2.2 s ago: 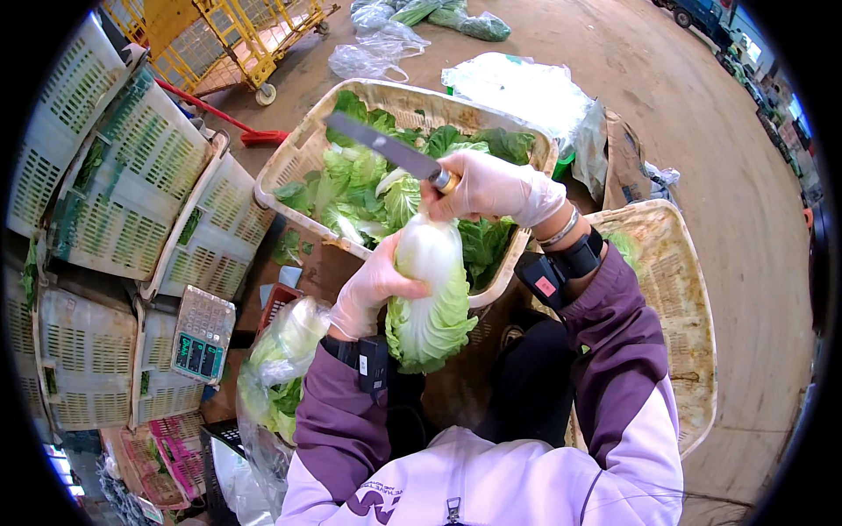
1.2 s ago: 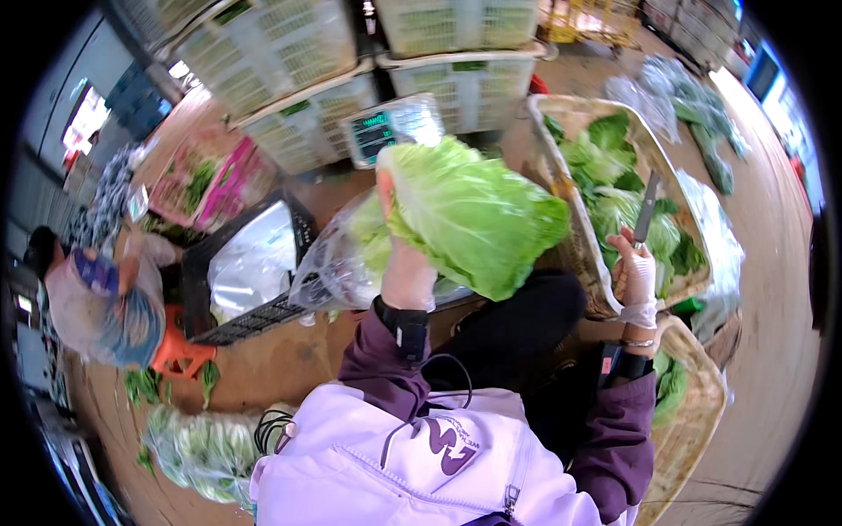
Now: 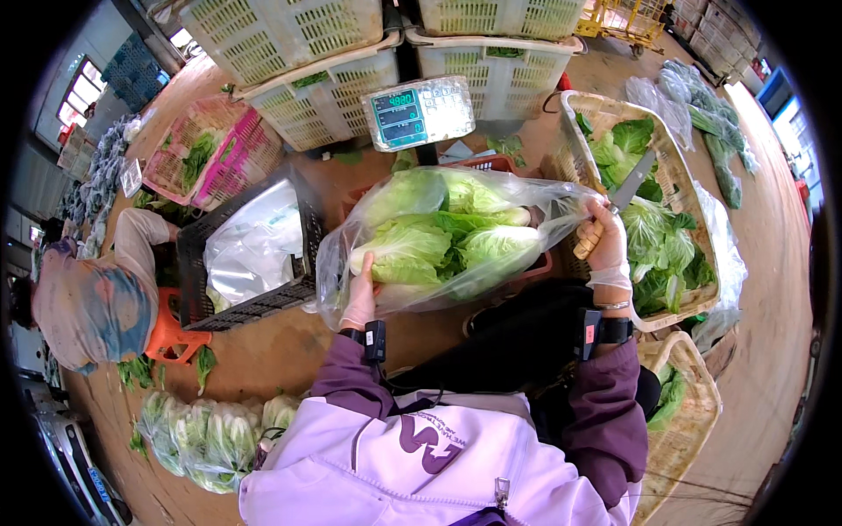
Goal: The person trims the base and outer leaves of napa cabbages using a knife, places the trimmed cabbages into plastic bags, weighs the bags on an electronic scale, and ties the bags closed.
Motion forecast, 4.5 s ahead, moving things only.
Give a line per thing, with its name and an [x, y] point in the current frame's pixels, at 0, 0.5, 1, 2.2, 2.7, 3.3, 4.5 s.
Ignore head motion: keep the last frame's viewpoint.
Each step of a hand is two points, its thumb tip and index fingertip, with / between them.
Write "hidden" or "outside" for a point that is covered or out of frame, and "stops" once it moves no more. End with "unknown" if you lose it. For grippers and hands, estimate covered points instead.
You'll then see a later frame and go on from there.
knife with wooden handle: [621, 195] [608, 199] [604, 203] [675, 422] [667, 414] [676, 437] [709, 240]
slender napa cabbage: hidden hidden hidden [648, 414] [648, 414] [648, 418] [660, 275]
clear plastic bag of cabbages: [447, 237] [443, 236] [443, 235] [480, 213] stops
left hand: [366, 255]/[378, 266] [335, 249]/[327, 245] [305, 234]/[312, 233] [576, 205]/[571, 196] [629, 270]/[633, 263] [646, 305]/[649, 303] [679, 277]/[686, 250]
right hand: [592, 201]/[592, 200] [580, 206]/[575, 210] [573, 213]/[574, 219] [667, 426]/[662, 433] [661, 417]/[652, 428] [668, 427]/[664, 432] [709, 270]/[710, 247]

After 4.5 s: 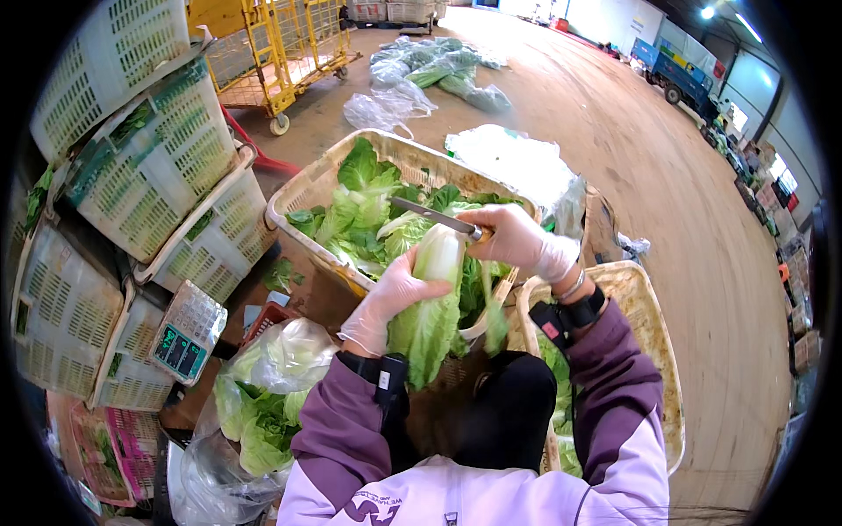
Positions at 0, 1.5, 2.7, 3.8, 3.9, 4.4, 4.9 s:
knife with wooden handle: [445, 220] [464, 208] [441, 185] [432, 177] [413, 170] [408, 173] [421, 189]
slender napa cabbage: [429, 300] [458, 313] [430, 284] [419, 307] [420, 299] [423, 281] [418, 284]
left hand: [443, 287]/[437, 248] [458, 259]/[458, 253] [426, 241]/[414, 222] [411, 242]/[429, 240] [404, 228]/[433, 232] [389, 216]/[407, 216] [401, 222]/[421, 226]
right hand: [471, 243]/[455, 222] [461, 249]/[465, 241] [432, 222]/[436, 221] [435, 216]/[435, 219] [424, 204]/[426, 201] [414, 200]/[426, 175] [423, 223]/[423, 225]

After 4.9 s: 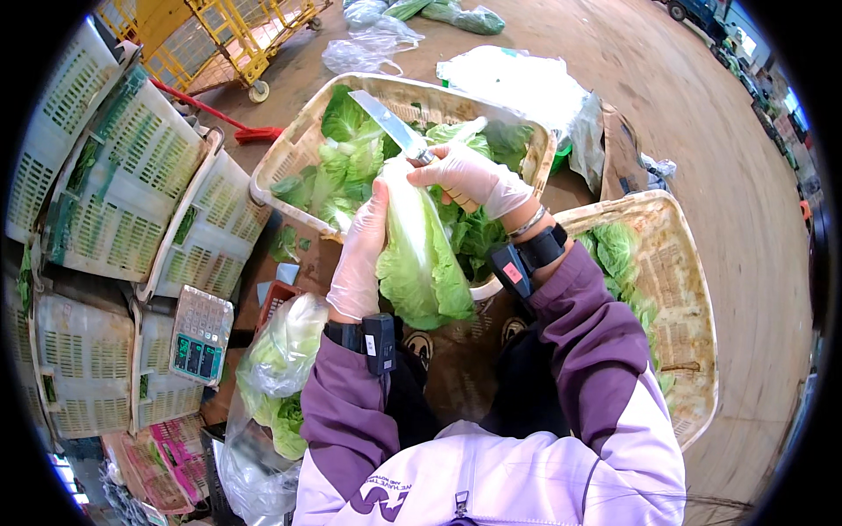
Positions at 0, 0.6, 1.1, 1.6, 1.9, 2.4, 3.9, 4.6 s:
knife with wooden handle: [401, 135] [402, 149] [379, 117] [396, 144] [412, 151] [419, 120] [471, 158] [379, 228]
slender napa cabbage: [418, 247] [411, 263] [406, 252] [432, 249] [445, 257] [393, 259] [404, 220] [247, 427]
left hand: [382, 181]/[410, 179] [383, 187]/[426, 208] [362, 183]/[407, 187] [398, 184]/[419, 177] [429, 200]/[437, 189] [379, 181]/[431, 177] [432, 212]/[407, 181] [198, 477]/[174, 437]
right hand: [410, 177]/[413, 177] [440, 185]/[443, 180] [403, 137]/[410, 120] [407, 185]/[417, 171] [439, 191]/[443, 182] [429, 152]/[434, 146] [503, 178]/[504, 178] [387, 298]/[381, 242]

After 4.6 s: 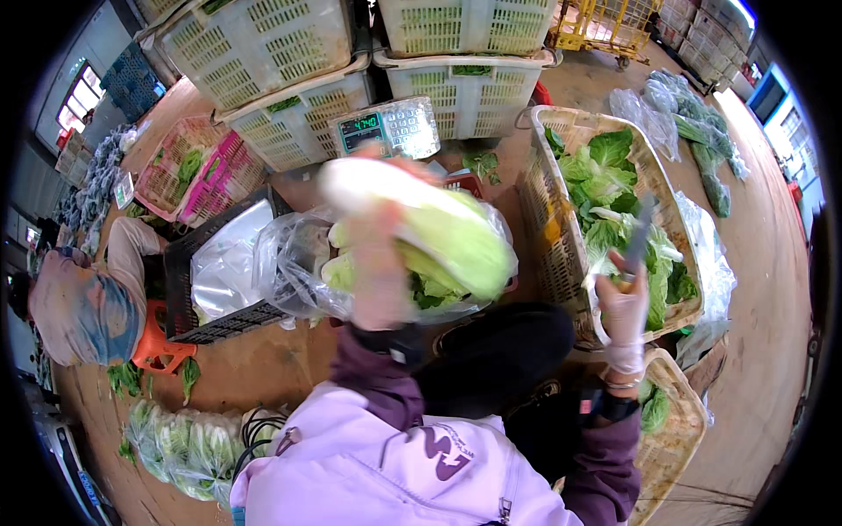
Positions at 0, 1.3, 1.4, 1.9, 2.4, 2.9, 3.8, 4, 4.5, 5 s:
knife with wooden handle: [637, 243] [565, 188] [567, 189] [595, 222] [672, 463] [626, 483] [652, 437] [655, 434] [659, 440] [715, 455]
slender napa cabbage: [421, 226] [463, 269] [463, 269] [463, 269] [463, 269] hidden hidden hidden hidden hidden
large napa cabbage: hidden hidden hidden hidden hidden [655, 420] [634, 413] [636, 412] [641, 414] [707, 422]
clear plastic bag of cabbages: [382, 270] [405, 246] [403, 248] [413, 225] stops
left hand: [395, 199]/[383, 148] [346, 245]/[342, 232] [368, 241]/[367, 227] [380, 234]/[367, 213] [534, 332]/[531, 327] [655, 367]/[651, 365] [619, 368]/[626, 361] [618, 370]/[626, 362] [613, 374]/[622, 365] [660, 382]/[676, 357]
right hand: [596, 278]/[621, 249] [533, 206]/[518, 197] [536, 206]/[519, 199] [564, 247]/[570, 229] [655, 459]/[654, 451] [611, 478]/[608, 479] [649, 425]/[635, 429] [650, 424]/[642, 424] [654, 427]/[651, 421] [709, 434]/[726, 422]

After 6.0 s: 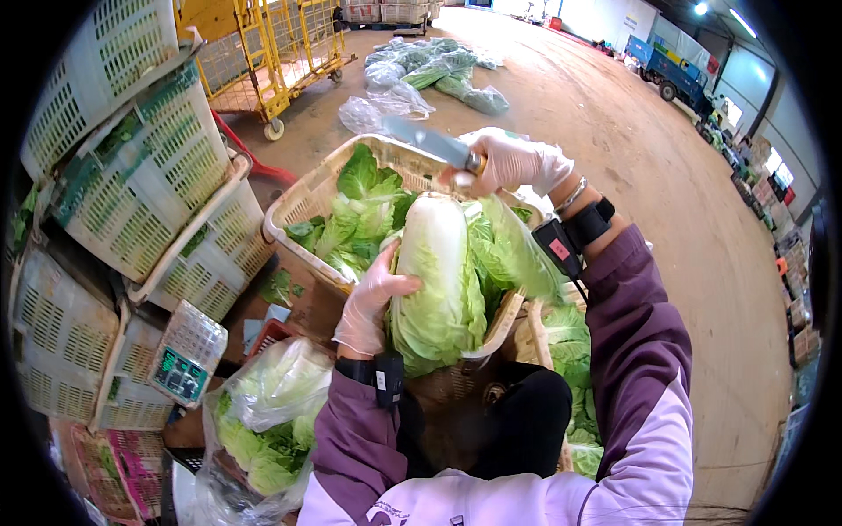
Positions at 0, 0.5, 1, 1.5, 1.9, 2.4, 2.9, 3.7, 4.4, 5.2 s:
knife with wooden handle: [441, 146] [471, 173] [418, 187] [434, 207] [399, 157] [434, 173] [438, 161] [414, 203] [444, 247] [491, 202]
large napa cabbage: [434, 283] [459, 283] [457, 282] [460, 286] [426, 269] [441, 262] [447, 284] [457, 290] [460, 285] [447, 266]
left hand: [417, 282]/[425, 239] [405, 261]/[438, 259] [457, 264]/[431, 228] [454, 275]/[455, 244] [372, 231]/[422, 228] [392, 226]/[422, 228] [411, 245]/[439, 245] [434, 259]/[448, 258] [459, 277]/[457, 251] [451, 280]/[427, 233]
right hand: [463, 190]/[447, 178] [472, 217]/[458, 212] [438, 233]/[450, 214] [475, 230]/[484, 222] [419, 181]/[425, 158] [443, 220]/[437, 207] [450, 185]/[456, 172] [451, 213]/[447, 204] [480, 251]/[486, 247] [505, 233]/[506, 225]

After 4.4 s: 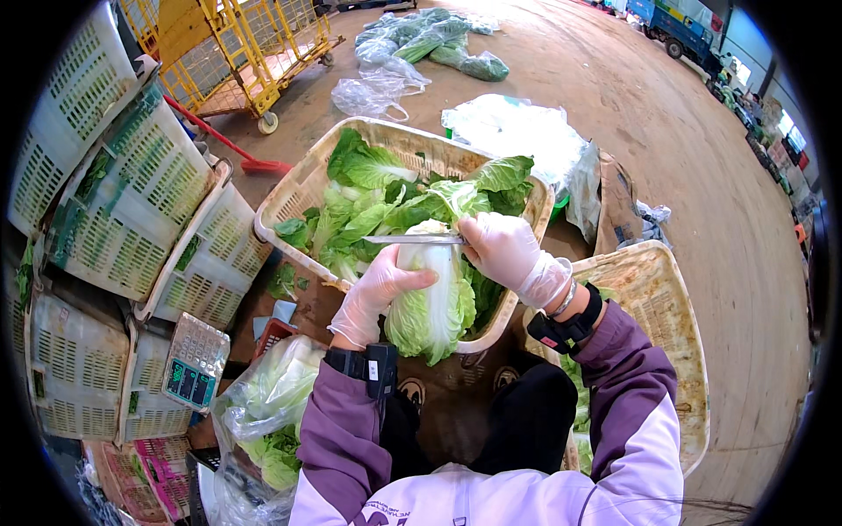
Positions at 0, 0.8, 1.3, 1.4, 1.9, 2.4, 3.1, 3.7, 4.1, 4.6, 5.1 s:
knife with wooden handle: [424, 239] [479, 181] [468, 230] [444, 270] [290, 382] [229, 352] [235, 354] [341, 331] [612, 262] [618, 345] [617, 387]
large napa cabbage: [429, 292] [410, 273] [285, 386] [265, 453] outside [234, 453] [289, 411] [267, 417] [267, 417] hidden hidden
clear plastic bag of cabbages: [270, 414] [270, 414] [270, 414] [270, 414] [270, 414] [296, 412] [296, 420] [296, 405] stops
left hand: [437, 276]/[440, 242] [429, 279]/[403, 226] [255, 325]/[282, 287] [217, 401]/[231, 363] outside [303, 410]/[283, 391] [309, 388]/[284, 372] [301, 394]/[269, 380] [290, 448]/[287, 439] [298, 402]/[285, 391] [288, 368]/[275, 348]
right hand: [466, 240]/[472, 236] [497, 216]/[499, 205] [468, 274]/[466, 274] [452, 313]/[448, 311] [302, 420]/[283, 358] [248, 396]/[251, 394] [251, 407]/[249, 401] [347, 377]/[348, 356] [579, 310]/[578, 298] [636, 391]/[639, 387] [612, 408]/[619, 400]

